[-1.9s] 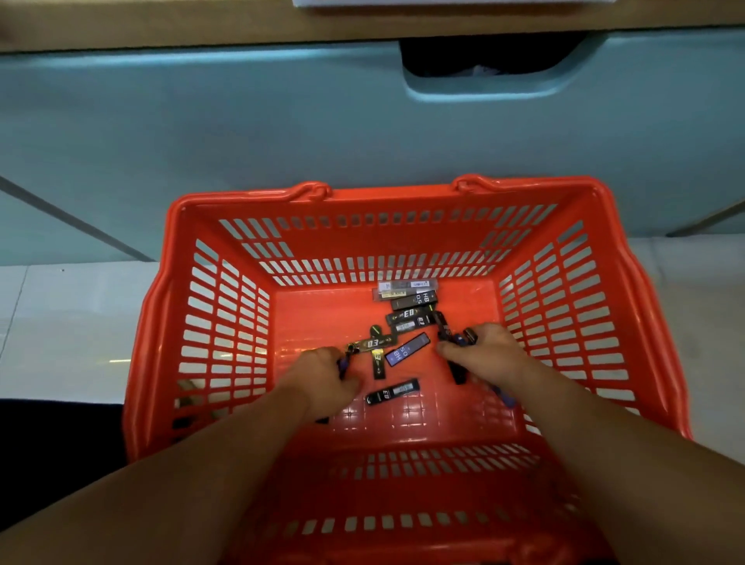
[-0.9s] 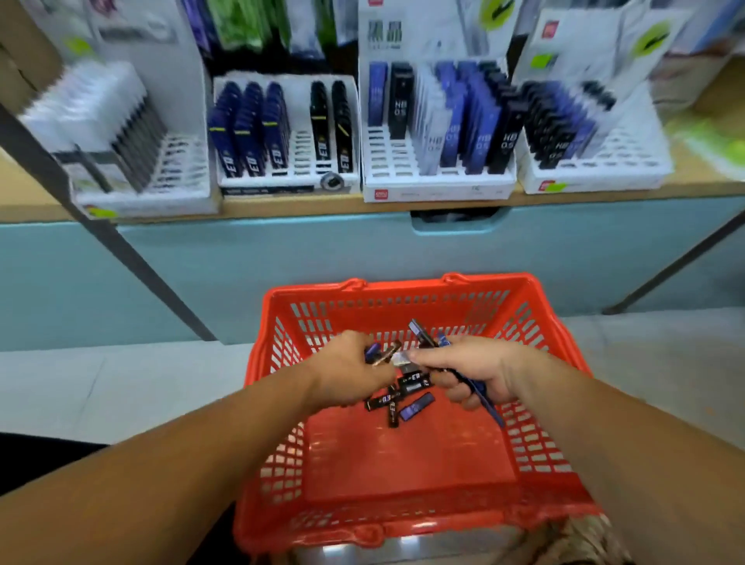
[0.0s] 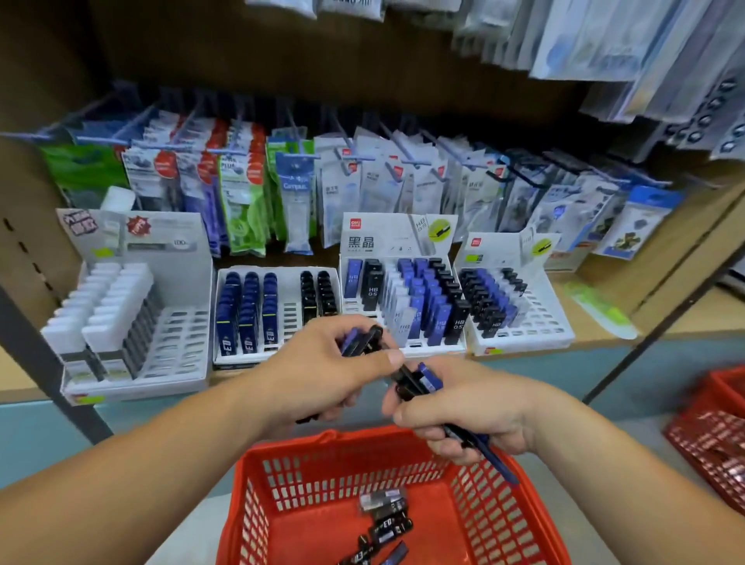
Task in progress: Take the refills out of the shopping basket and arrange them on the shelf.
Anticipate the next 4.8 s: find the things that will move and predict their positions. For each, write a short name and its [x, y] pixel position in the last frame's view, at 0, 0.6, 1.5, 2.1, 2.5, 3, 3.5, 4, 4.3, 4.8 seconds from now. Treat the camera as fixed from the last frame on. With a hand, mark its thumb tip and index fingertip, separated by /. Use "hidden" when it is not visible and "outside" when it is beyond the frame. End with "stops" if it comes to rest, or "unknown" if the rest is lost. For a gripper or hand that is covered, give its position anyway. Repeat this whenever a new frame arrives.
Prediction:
bunch of mostly black refill cases: [356, 347] [325, 324] [354, 317] [306, 312] [300, 300] [302, 307] [307, 305] [227, 306] [225, 322] [249, 322]
bunch of mostly blue refill cases: [442, 408] [479, 364] [442, 319] [409, 273] [401, 278] [394, 278] [386, 300] [382, 272] [355, 286] [333, 300]
black HB refill case: [410, 382] [397, 338] [383, 337] [379, 286] [372, 292] [368, 290] hidden hidden hidden hidden
black 0.3 refill case: hidden hidden hidden hidden hidden [326, 288] [337, 304] [325, 291] [318, 307] [310, 317]
left hand: [403, 351]/[395, 354] [365, 319]/[362, 326] [385, 322]/[386, 324] [342, 307]/[337, 309] [337, 289]/[333, 284] [345, 294]/[340, 297] [353, 321]/[336, 295] [253, 308]/[247, 301] [262, 322]/[255, 333] [272, 340]/[267, 331]
right hand: [395, 418]/[386, 410] [425, 362]/[418, 335] [401, 318]/[403, 291] [387, 279]/[386, 269] [386, 288]/[378, 276] [376, 280]/[370, 265] [346, 279]/[347, 283] [349, 266]/[351, 266] [330, 293]/[332, 280] [310, 309]/[305, 300]

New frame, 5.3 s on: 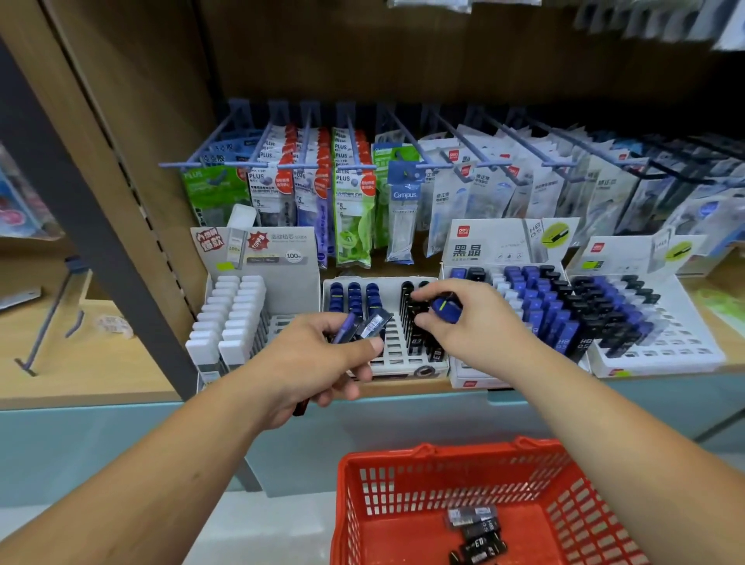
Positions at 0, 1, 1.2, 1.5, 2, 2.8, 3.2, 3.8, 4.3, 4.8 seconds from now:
bunch of mostly black refill cases: [353, 332] [335, 306] [332, 302] [317, 299] [321, 308] [364, 309] [386, 326] [333, 299] [340, 303] [362, 314]
bunch of mostly blue refill cases: [446, 309] [476, 339] [471, 339] [483, 312] [448, 321] [471, 304] [463, 310] [455, 307] [442, 321] [457, 309]
black 0.3 refill case: [372, 325] [402, 312] [400, 318] [377, 316] [375, 328] [407, 322] [418, 314] [418, 330] [413, 334] [416, 337]
left hand: [383, 342]/[372, 349] [370, 299]/[372, 304] [366, 297]/[367, 304] [347, 298]/[347, 301] [346, 307]/[348, 309] [379, 316]/[374, 315] [414, 337]/[400, 345] [357, 311]/[357, 296] [359, 323]/[360, 302] [370, 330]/[376, 321]
right hand: [417, 317]/[412, 302] [431, 326]/[433, 346] [426, 335]/[430, 351] [449, 318]/[452, 322] [415, 329]/[422, 318] [426, 290]/[438, 299] [415, 303]/[412, 284] [420, 315]/[427, 307] [415, 329]/[413, 317] [421, 312]/[424, 306]

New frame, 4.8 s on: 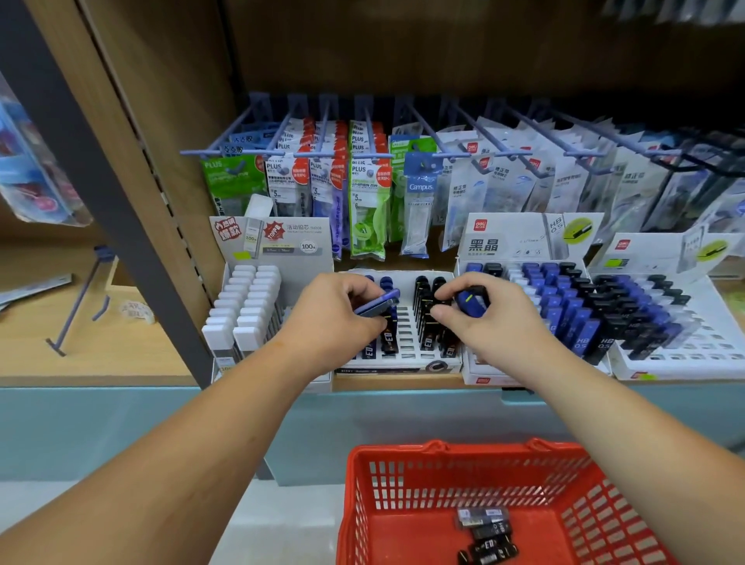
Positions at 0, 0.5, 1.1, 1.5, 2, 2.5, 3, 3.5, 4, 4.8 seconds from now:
bunch of mostly black refill cases: [375, 305] [382, 310] [427, 303] [424, 304] [433, 311] [475, 345] [437, 302] [448, 242] [472, 257] [481, 299]
bunch of mostly blue refill cases: [471, 303] [500, 332] [515, 332] [525, 334] [534, 323] [573, 289] [576, 309] [588, 311] [597, 312] [569, 317]
blue HB refill case: hidden [518, 387] [524, 384] [525, 378] [520, 364] [523, 331] [503, 315] [485, 278] stops
left hand: [382, 322]/[388, 312] [383, 322]/[389, 326] [427, 314]/[436, 317] [423, 312]/[434, 312] [435, 315]/[436, 329] [516, 358]/[504, 372] [474, 308]/[471, 295] [467, 253]/[464, 261] [474, 267]/[470, 269] [518, 296]/[521, 297]
right hand: [434, 305]/[438, 299] [456, 296]/[454, 298] [482, 282]/[474, 289] [499, 268]/[488, 280] [524, 259]/[513, 271] [578, 233]/[571, 241] [528, 301]/[531, 311] [555, 273]/[541, 300] [586, 262]/[566, 281] [543, 291]/[538, 300]

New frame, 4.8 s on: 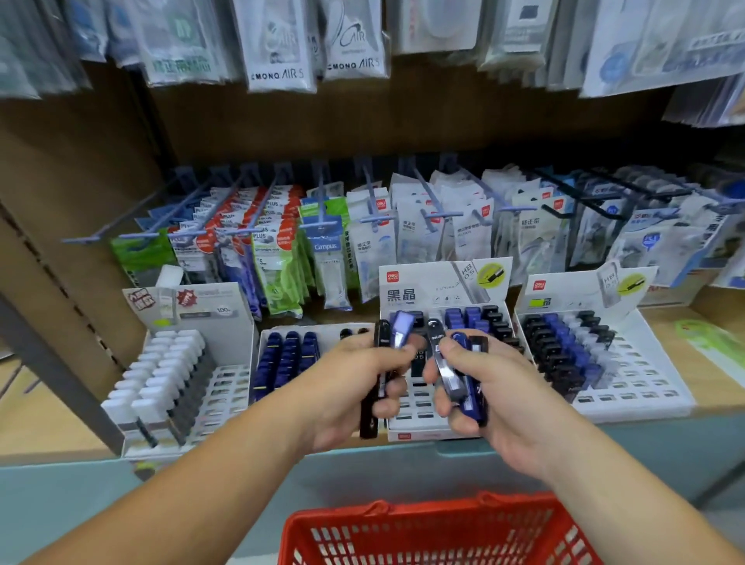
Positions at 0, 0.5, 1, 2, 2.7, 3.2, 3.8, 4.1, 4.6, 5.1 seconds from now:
bunch of mostly black refill cases: [382, 355] [353, 378] [314, 391] [257, 381] [257, 335] hidden hidden hidden hidden hidden
bunch of mostly blue refill cases: [462, 370] [435, 364] [439, 374] [374, 352] [369, 379] [388, 373] [380, 376] [364, 376] [378, 383] [390, 383]
black 0.3 refill case: hidden hidden hidden [302, 378] [291, 350] [319, 343] [314, 349] [314, 349] [314, 349] hidden
left hand: [415, 351]/[424, 350] [393, 366]/[391, 395] [362, 382]/[334, 422] [295, 385]/[301, 380] [289, 330]/[290, 315] [319, 328]/[326, 320] [322, 296]/[338, 293] [322, 295]/[352, 295] [317, 327]/[311, 316] [326, 340]/[327, 335]
right hand: [436, 345]/[433, 354] [400, 348]/[421, 380] [405, 348]/[395, 366] [339, 355]/[344, 360] [327, 346]/[342, 361] [367, 331]/[356, 344] [341, 345]/[349, 357] [321, 360]/[325, 367] [342, 353]/[347, 361] [373, 363]/[353, 358]

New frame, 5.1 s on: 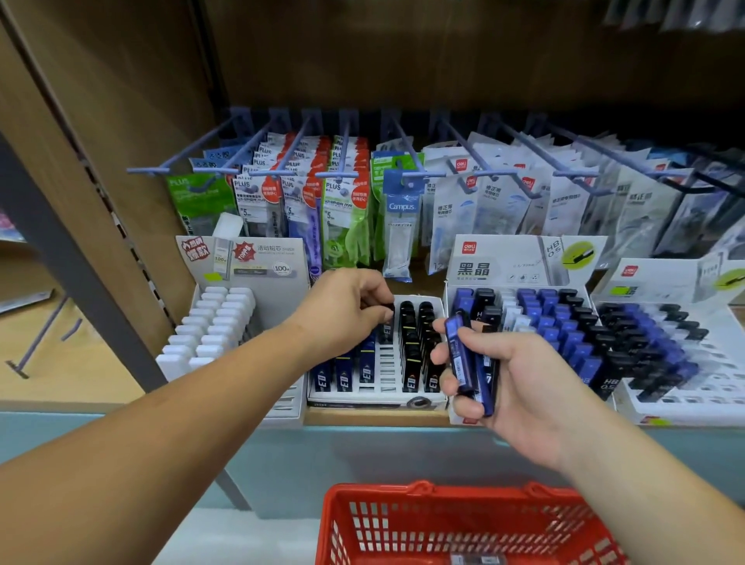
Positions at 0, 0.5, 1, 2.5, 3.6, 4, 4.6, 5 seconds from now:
bunch of mostly blue refill cases: [470, 363] [459, 368] [458, 378] [465, 372] [445, 389] [437, 377] [447, 359] [432, 348]
black 0.3 refill case: hidden [428, 323] [418, 323] [385, 334] hidden hidden hidden hidden
black 0.3 refill case: hidden hidden hidden hidden [446, 381] [438, 358] [397, 323] [379, 329]
blue HB refill case: hidden hidden hidden hidden hidden hidden [436, 362] [422, 349]
left hand: [388, 311]/[390, 306] [420, 287]/[410, 310] [401, 294]/[399, 283] [376, 311]/[394, 319] [443, 358]/[443, 355] [413, 346]/[426, 333] [371, 341]/[368, 321] [376, 365]/[396, 300]
right hand: [453, 340]/[426, 332] [436, 359]/[422, 340] [434, 381]/[420, 359] [431, 360]/[413, 351] [411, 402]/[411, 393] [421, 415]/[415, 389] [448, 372]/[424, 363] [436, 364]/[408, 346]

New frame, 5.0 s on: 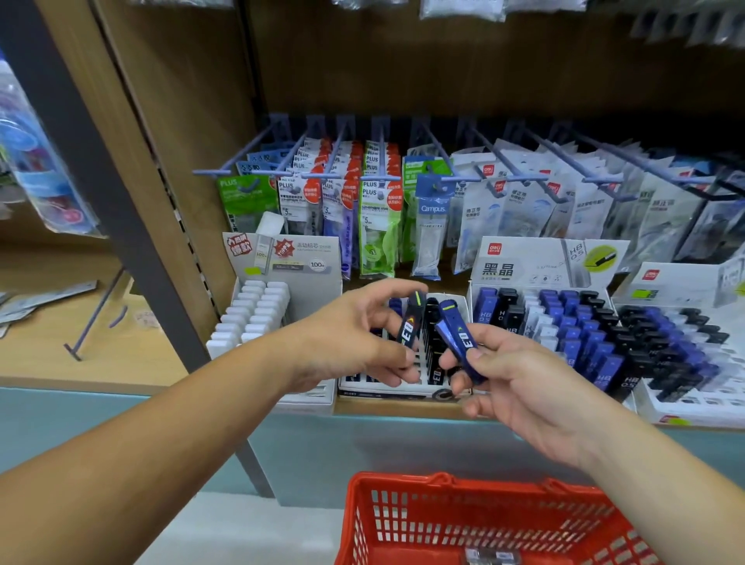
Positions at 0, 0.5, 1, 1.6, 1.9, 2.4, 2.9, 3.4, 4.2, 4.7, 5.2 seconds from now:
black 0.3 refill case: [411, 323] [410, 323] [414, 331] hidden hidden hidden [441, 359] hidden hidden hidden hidden
dark blue 0.3 refill case: [460, 334] [463, 334] [468, 335] [454, 334] [394, 338] [397, 353] [400, 341] [409, 336] [409, 336] hidden hidden
blue HB refill case: [449, 343] [468, 339] [487, 336] [478, 339] [470, 342] [477, 350] [504, 371] [552, 375] outside [741, 344] [733, 387]
left hand: [407, 356]/[426, 295] [401, 311]/[401, 300] [411, 312]/[412, 309] [444, 317]/[445, 312] [386, 318]/[395, 313] [396, 343]/[410, 337] [421, 343]/[422, 339] [541, 358]/[541, 353] [723, 367]/[710, 359] [721, 323]/[726, 313] [726, 370]/[739, 371]
right hand: [463, 357]/[437, 340] [466, 358]/[452, 336] [474, 355]/[472, 334] [468, 361]/[469, 342] [467, 348]/[465, 343] [476, 352]/[470, 347] [504, 383]/[502, 366] [582, 388]/[588, 395] outside outside outside

